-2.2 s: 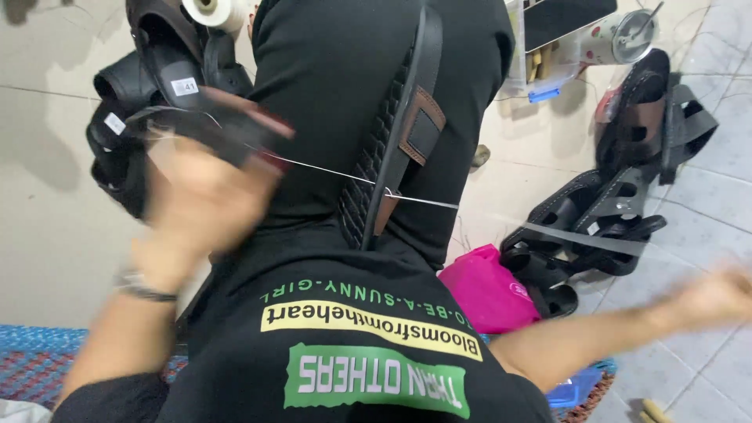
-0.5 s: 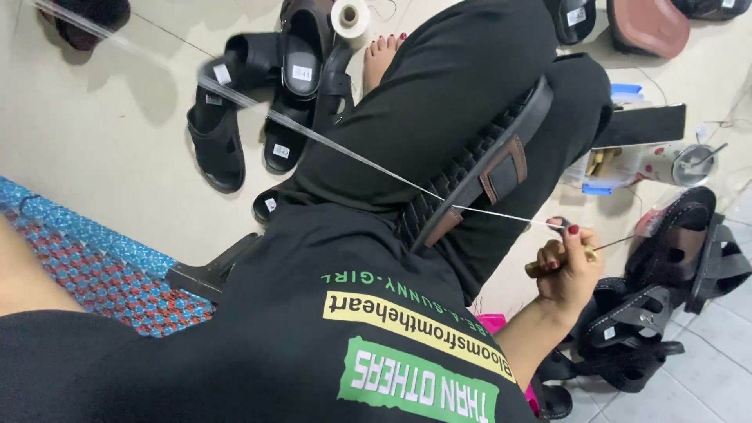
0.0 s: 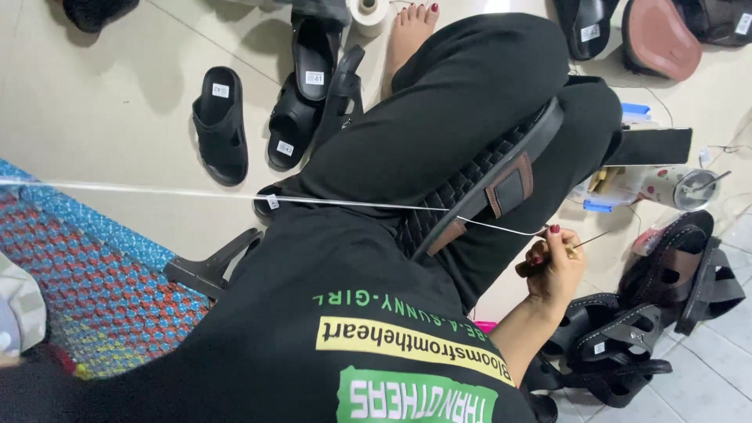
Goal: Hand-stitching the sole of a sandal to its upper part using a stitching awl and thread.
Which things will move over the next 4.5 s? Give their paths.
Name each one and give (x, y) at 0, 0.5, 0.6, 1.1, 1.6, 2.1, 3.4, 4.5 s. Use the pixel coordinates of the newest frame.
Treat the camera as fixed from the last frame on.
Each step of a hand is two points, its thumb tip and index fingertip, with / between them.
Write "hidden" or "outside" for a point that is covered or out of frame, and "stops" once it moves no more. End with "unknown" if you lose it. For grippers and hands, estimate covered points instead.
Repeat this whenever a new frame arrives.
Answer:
black sandal with brown straps: (488, 180) (488, 180) (488, 180) (488, 180) (492, 184) (498, 183) (511, 188) (524, 186)
wooden-handled stitching awl: (550, 257) (564, 265) (537, 253) (499, 246) (480, 234) (481, 231) (528, 278) (495, 269)
white stitching thread: (447, 211) (452, 222) (447, 222) (447, 222) (447, 222) (446, 226) (470, 231) (459, 224)
right hand: (560, 230)/(557, 239) (544, 257)/(560, 245) (529, 264)/(533, 235) (488, 257)/(481, 218) (474, 245)/(468, 214) (471, 242)/(479, 234) (493, 266)/(487, 268) (481, 264)/(493, 246)

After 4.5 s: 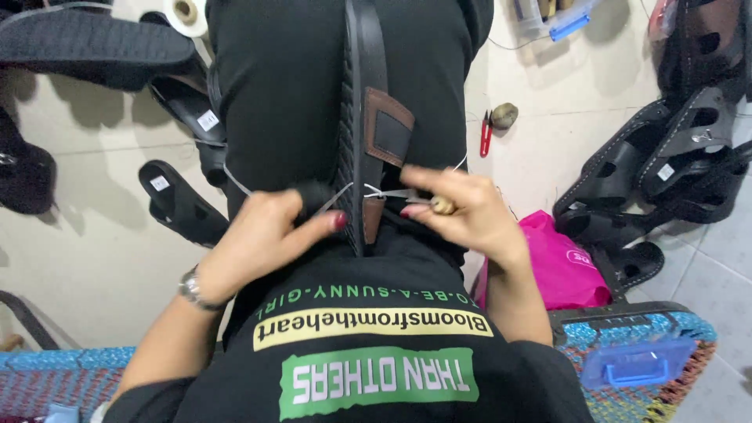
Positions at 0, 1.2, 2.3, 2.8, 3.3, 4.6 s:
wooden-handled stitching awl: (437, 204) (488, 146) (397, 189) (371, 183) (409, 207) hidden
white stitching thread: (370, 190) (377, 172) (356, 201) (336, 196) (368, 194) (378, 180)
left hand: (331, 229)/(325, 211) (342, 238)/(303, 232) (357, 232)/(350, 127) (303, 238)/(308, 227) (365, 222)/(339, 175) (143, 146)/(117, 131)
right hand: (422, 209)/(418, 185) (451, 146)/(482, 87) (406, 208)/(364, 179) (381, 201)/(380, 186) (457, 242)/(410, 199) unknown

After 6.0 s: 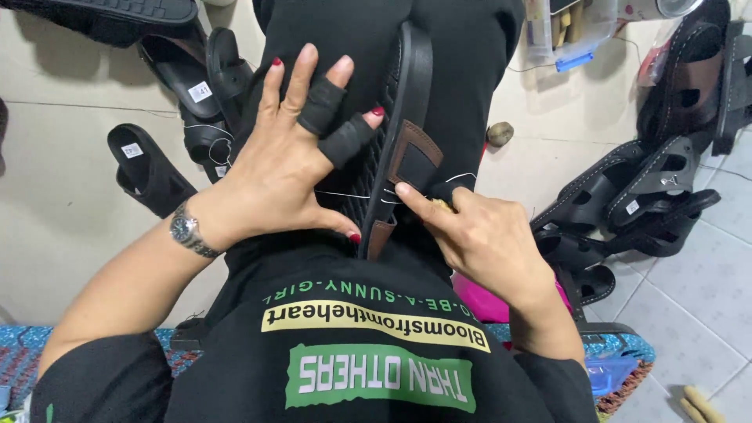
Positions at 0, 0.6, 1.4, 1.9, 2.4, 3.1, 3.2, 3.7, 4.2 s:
wooden-handled stitching awl: (439, 206) (384, 187) (469, 245) (469, 240) (597, 246) (519, 219) (514, 198) (448, 208) (428, 203)
white stitching thread: (378, 200) (378, 200) (393, 193) (397, 199) (395, 187) (396, 201) (396, 194) (376, 187) (376, 187)
left hand: (347, 232)/(376, 113) (362, 226)/(369, 123) (373, 219)/(355, 144) (380, 240)/(369, 144) (291, 154)/(269, 165) (355, 204)/(355, 177) (358, 204)/(311, 206) (240, 139)/(209, 84) (355, 223)/(382, 116)
right hand: (432, 218)/(402, 181) (391, 200)/(384, 171) (474, 268)/(450, 222) (436, 256)/(436, 257) (619, 255)/(564, 205) (482, 236)/(472, 236) (488, 199)/(483, 202) (442, 212)/(421, 174) (424, 215)/(393, 178)

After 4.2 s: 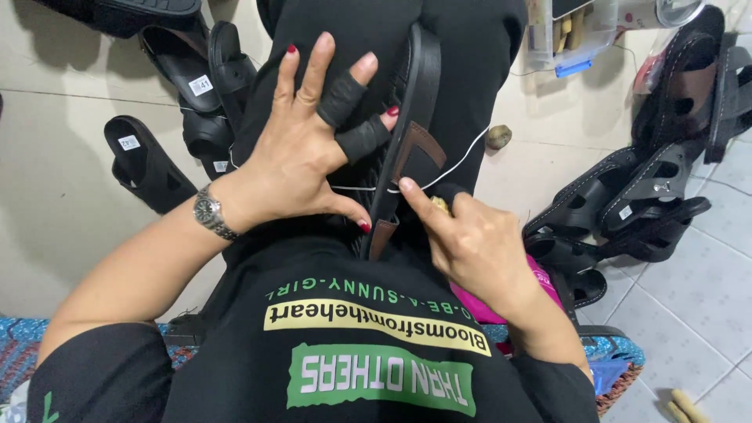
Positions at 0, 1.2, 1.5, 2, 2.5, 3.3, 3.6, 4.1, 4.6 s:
wooden-handled stitching awl: (438, 204) (483, 245) (474, 220) (438, 212) (704, 274) (497, 163) (473, 207) (452, 192) (420, 185)
white stitching thread: (382, 189) (396, 187) (405, 190) (407, 191) (400, 178) (412, 183) (392, 187) stops
left hand: (363, 223)/(397, 115) (367, 211)/(345, 128) (387, 231)/(377, 129) (362, 203)/(363, 175) (229, 140)/(231, 104) (348, 241)/(303, 245) (249, 122)/(203, 107) (379, 221)/(406, 100) (384, 224)/(395, 109)
right hand: (433, 216)/(405, 179) (452, 246)/(456, 200) (447, 229)/(450, 229) (451, 194)/(451, 198) (674, 249)/(685, 236) (473, 151)/(477, 156) (470, 205)/(451, 171) (452, 208)/(415, 166) (423, 195)/(425, 178)

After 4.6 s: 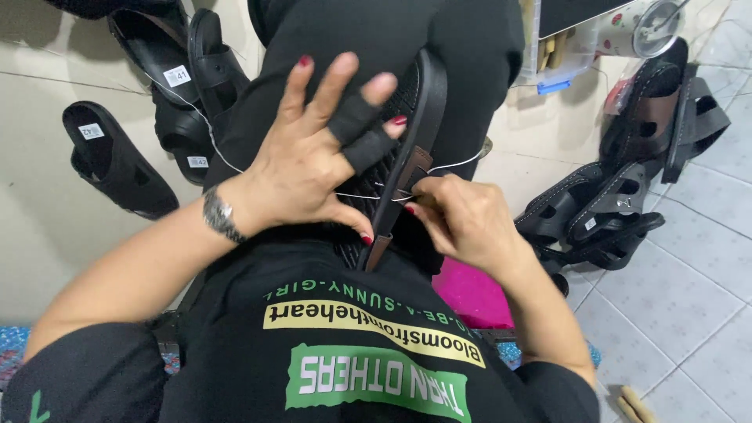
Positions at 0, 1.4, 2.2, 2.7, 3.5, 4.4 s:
black sandal with brown straps: (407, 159) (421, 157) (413, 156) (413, 156) (413, 156) (409, 163)
wooden-handled stitching awl: (417, 195) (500, 239) (448, 185) (471, 171) (511, 147) (459, 204)
white stitching thread: (388, 199) (424, 199) (405, 190) (404, 185) (412, 178) (400, 192)
left hand: (380, 233)/(397, 121) (411, 243)/(405, 151) (340, 206)/(343, 180) (86, 83)/(53, 25) (355, 237)/(321, 257) (393, 226)/(418, 112)
right hand: (419, 205)/(423, 189) (479, 251)/(464, 243) (458, 201)/(460, 189) (681, 225)/(674, 241) (482, 133)/(485, 145) (453, 218)/(424, 178)

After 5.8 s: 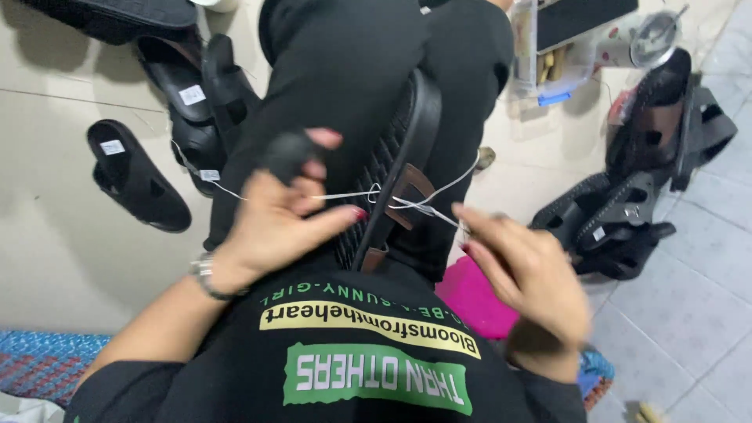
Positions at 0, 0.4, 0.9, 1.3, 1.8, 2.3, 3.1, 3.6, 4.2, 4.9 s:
black sandal with brown straps: (395, 170) (390, 168) (405, 158) (405, 158) (405, 158) (405, 158) (405, 158) (405, 158) (427, 167) (423, 162)
wooden-handled stitching awl: (488, 235) (451, 204) (430, 214) (488, 205) (475, 194) (451, 196) (519, 189) (570, 145) (477, 198) (442, 181)
white stitching thread: (399, 202) (391, 194) (408, 191) (418, 186) (409, 188) (391, 164) (395, 162) (397, 185) (418, 190) (409, 189)
left hand: (348, 218)/(319, 132) (388, 238)/(368, 145) (359, 211)/(362, 161) (352, 181)/(352, 152) (350, 182)/(355, 155) (283, 152)/(286, 133) (264, 187)/(285, 146) (252, 158)/(229, 189) (401, 226)/(427, 116) (363, 222)/(370, 208)
right hand: (471, 253)/(457, 215) (419, 214)/(421, 209) (459, 205)/(448, 194) (461, 187)/(468, 185) (450, 186)/(459, 162) (462, 169)/(478, 158) (498, 199)/(486, 195) (542, 154)/(551, 137) (474, 213)/(444, 176) (449, 204)/(446, 182)

